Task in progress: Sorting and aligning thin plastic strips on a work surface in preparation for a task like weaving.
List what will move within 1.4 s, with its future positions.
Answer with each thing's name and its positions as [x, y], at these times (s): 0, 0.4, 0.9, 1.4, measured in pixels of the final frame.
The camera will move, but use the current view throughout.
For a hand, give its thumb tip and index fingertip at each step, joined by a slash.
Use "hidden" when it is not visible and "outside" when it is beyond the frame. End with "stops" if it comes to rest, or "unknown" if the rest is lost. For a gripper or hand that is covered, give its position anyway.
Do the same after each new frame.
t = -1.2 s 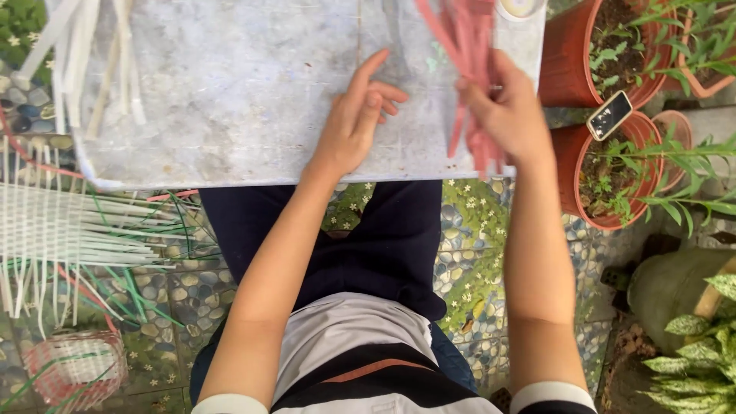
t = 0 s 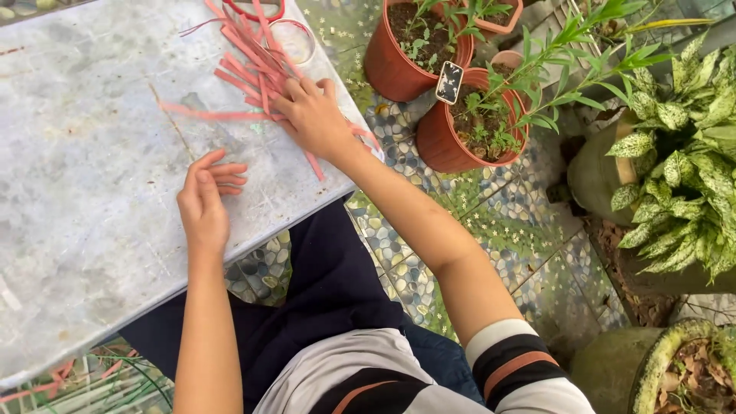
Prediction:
single pink plastic strip: [230, 115] [227, 73] [221, 75] [142, 161]
left hand: [203, 170]/[224, 155] [198, 171]/[223, 156] [193, 176]/[217, 159] [115, 207]/[78, 186]
right hand: [277, 113]/[278, 108] [278, 95]/[288, 105] [245, 89]/[249, 95] [213, 140]/[202, 131]

